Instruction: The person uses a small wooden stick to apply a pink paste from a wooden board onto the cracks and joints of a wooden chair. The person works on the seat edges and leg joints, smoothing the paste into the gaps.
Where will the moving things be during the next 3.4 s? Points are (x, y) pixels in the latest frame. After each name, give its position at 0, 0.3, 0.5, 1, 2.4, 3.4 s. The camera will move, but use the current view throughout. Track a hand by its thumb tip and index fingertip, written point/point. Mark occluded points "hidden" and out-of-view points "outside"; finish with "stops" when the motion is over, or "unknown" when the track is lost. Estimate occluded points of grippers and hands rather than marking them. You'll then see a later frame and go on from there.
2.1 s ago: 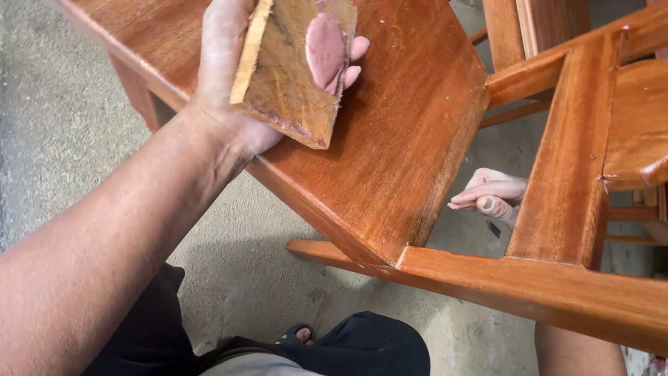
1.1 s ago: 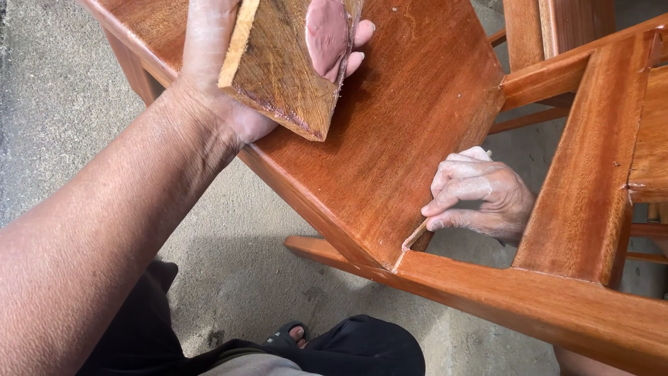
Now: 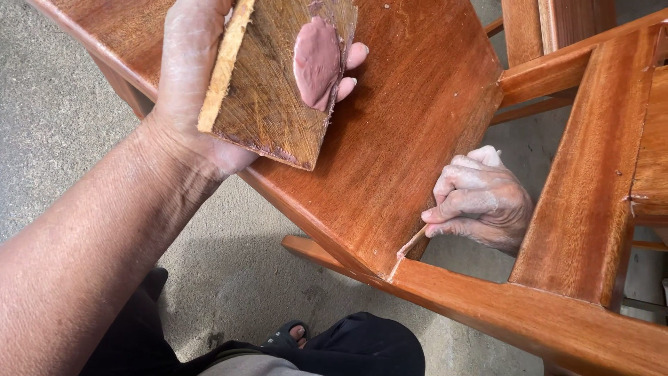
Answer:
wooden board with pink paste: (280, 78) (280, 78) (279, 80) (284, 78) (279, 78) (292, 61)
small wooden stick: (444, 214) (442, 215) (457, 208) (446, 209) (449, 211) (468, 206)
left hand: outside outside/(331, 7) outside/(324, 1) outside/(335, 18) outside/(330, 15) outside
right hand: (431, 239)/(433, 223) (431, 243)/(432, 226) (444, 234)/(447, 218) (439, 239)/(429, 221) (427, 247)/(431, 227) (453, 236)/(455, 221)

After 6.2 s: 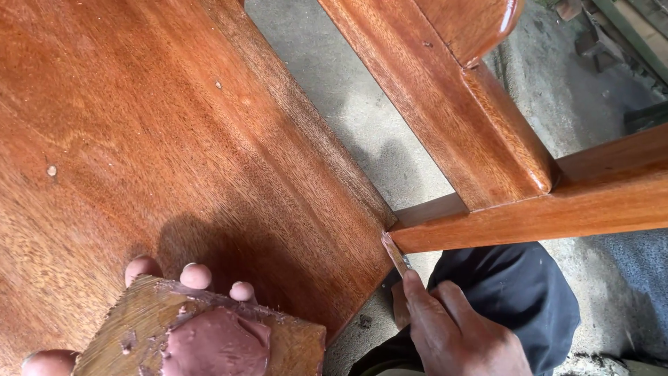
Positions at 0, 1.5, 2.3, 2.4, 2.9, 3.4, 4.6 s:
small wooden stick: (409, 278) (429, 303) (611, 163) (509, 155) (444, 176) (440, 183) (441, 188)
right hand: (416, 303)/(414, 274) (450, 319)/(452, 290) (558, 171)/(552, 158) (517, 161)/(505, 142) (431, 191)/(433, 179) (432, 199)/(430, 191) (432, 199)/(429, 191)

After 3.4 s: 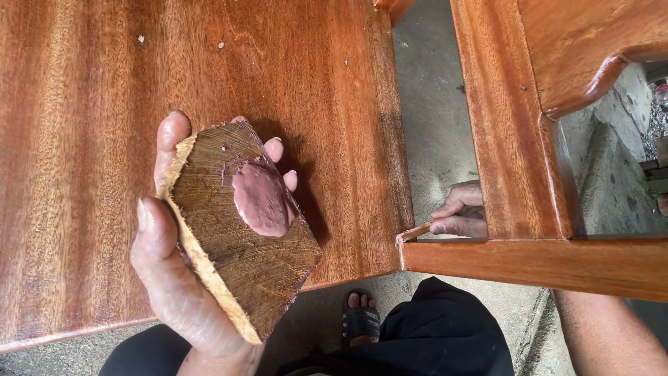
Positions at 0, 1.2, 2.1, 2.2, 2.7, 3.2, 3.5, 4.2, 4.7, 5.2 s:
wooden board with pink paste: (240, 225) (246, 218) (228, 224) (224, 226) (186, 237) (189, 215) (191, 218) (194, 246) stops
small wooden stick: (452, 219) (451, 221) outside outside outside (416, 316) (405, 306) (406, 309) (395, 322) (397, 307)
left hand: (132, 201)/(175, 118) (156, 180)/(191, 115) (94, 205)/(159, 126) (87, 209)/(151, 124) (27, 221)/(111, 119) (39, 191)/(118, 117) (51, 189)/(124, 109) (42, 223)/(128, 133) (55, 237)/(125, 136) (37, 215)/(122, 132)
right hand: (439, 229)/(440, 224) (439, 226)/(439, 220) outside outside/(578, 356) (508, 367)/(507, 337) (405, 332)/(420, 296) (401, 326)/(409, 289) (396, 354)/(400, 297) (398, 353)/(408, 293) (386, 336)/(400, 280)

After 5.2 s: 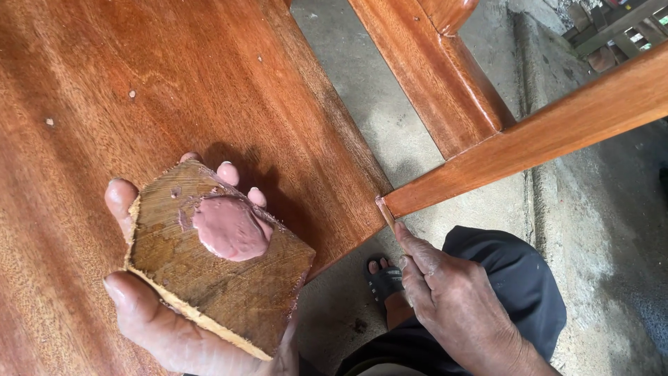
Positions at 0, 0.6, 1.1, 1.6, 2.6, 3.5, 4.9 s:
wooden board with pink paste: (216, 256) (221, 255) (222, 257) (219, 253) (224, 244) (232, 236) (234, 237)
small wooden stick: (404, 245) (404, 247) (407, 245) (411, 244) (477, 168) (454, 156) (467, 170)
left hand: (91, 276)/(118, 190) (101, 275)/(125, 190) (102, 272)/(130, 195) (97, 273)/(124, 191) (104, 268)/(121, 181) (121, 257)/(130, 165) (120, 258)/(138, 177)
right hand: (404, 272)/(398, 223) (405, 277)/(399, 226) (410, 272)/(400, 223) (411, 277)/(401, 231) (452, 180)/(468, 176) (426, 184)/(418, 170) (436, 201)/(451, 198)

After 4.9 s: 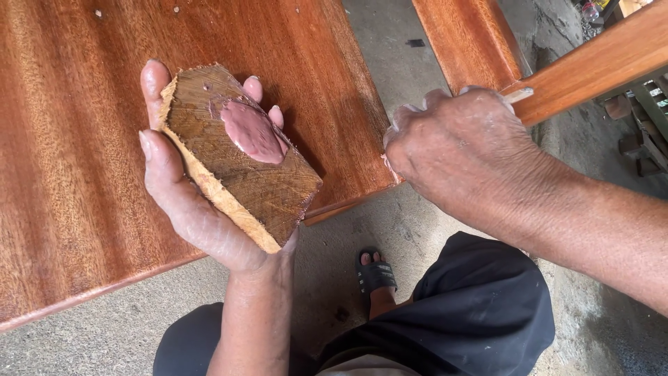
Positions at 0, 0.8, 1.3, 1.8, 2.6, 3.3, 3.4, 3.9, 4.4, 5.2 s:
wooden board with pink paste: (238, 155) (236, 154) (235, 153) (236, 157) (255, 171) (283, 174) (278, 160) (198, 158) (197, 190) (259, 193)
small wooden stick: (459, 124) (468, 121) (485, 125) (473, 130) (445, 230) (370, 246) (359, 238) (373, 238) (305, 243) (348, 220)
left hand: (137, 142)/(160, 84) (132, 146)/(158, 88) (131, 149)/(157, 87) (133, 151)/(159, 89) (140, 142)/(176, 49) (176, 147)/(239, 80) (152, 196)/(207, 92) (101, 236)/(180, 87) (35, 272)/(162, 92) (152, 198)/(219, 98)
right hand: (429, 155)/(443, 152) (425, 152)/(435, 143) (445, 165)/(451, 152) (434, 160)/(445, 150) (435, 233)/(433, 202) (353, 215)/(343, 246) (355, 197)/(343, 231) (381, 232)/(347, 216) (309, 254)/(306, 221) (343, 233)/(357, 205)

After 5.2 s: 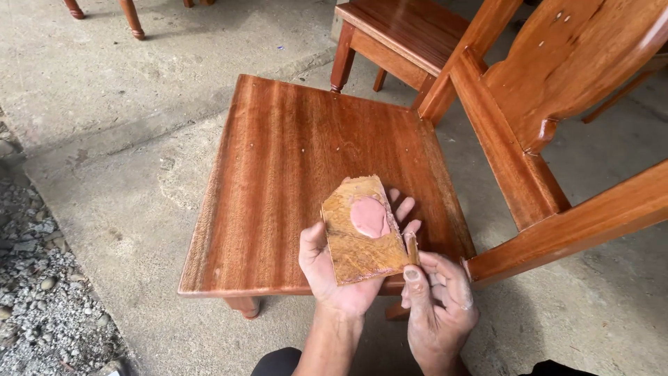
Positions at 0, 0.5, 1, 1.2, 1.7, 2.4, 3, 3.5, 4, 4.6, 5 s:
wooden board with pink paste: (364, 231) (362, 222) (365, 221) (364, 221) (366, 223) (354, 216) (341, 206) (322, 204) (329, 205) (342, 207) (345, 208)
small wooden stick: (415, 266) (410, 291) (421, 293) (424, 304) (418, 293) (556, 279) (490, 174) (486, 221) (494, 229) (497, 197) (502, 198)
left hand: (313, 222)/(354, 179) (307, 207)/(334, 172) (313, 206)/(338, 168) (310, 207)/(337, 169) (312, 209)/(337, 169) (303, 210)/(325, 174) (291, 205)/(307, 172) (276, 205)/(294, 171) (281, 203)/(299, 167) (290, 205)/(312, 170) (293, 206)/(315, 171)
right hand: (411, 274)/(423, 257) (401, 289)/(408, 274) (415, 298)/(419, 281) (425, 308)/(425, 290) (419, 291)/(414, 283) (547, 277)/(550, 256) (475, 207)/(479, 193) (487, 242)/(446, 211) (489, 232)/(435, 215) (485, 221)/(485, 215) (476, 225)/(487, 220)

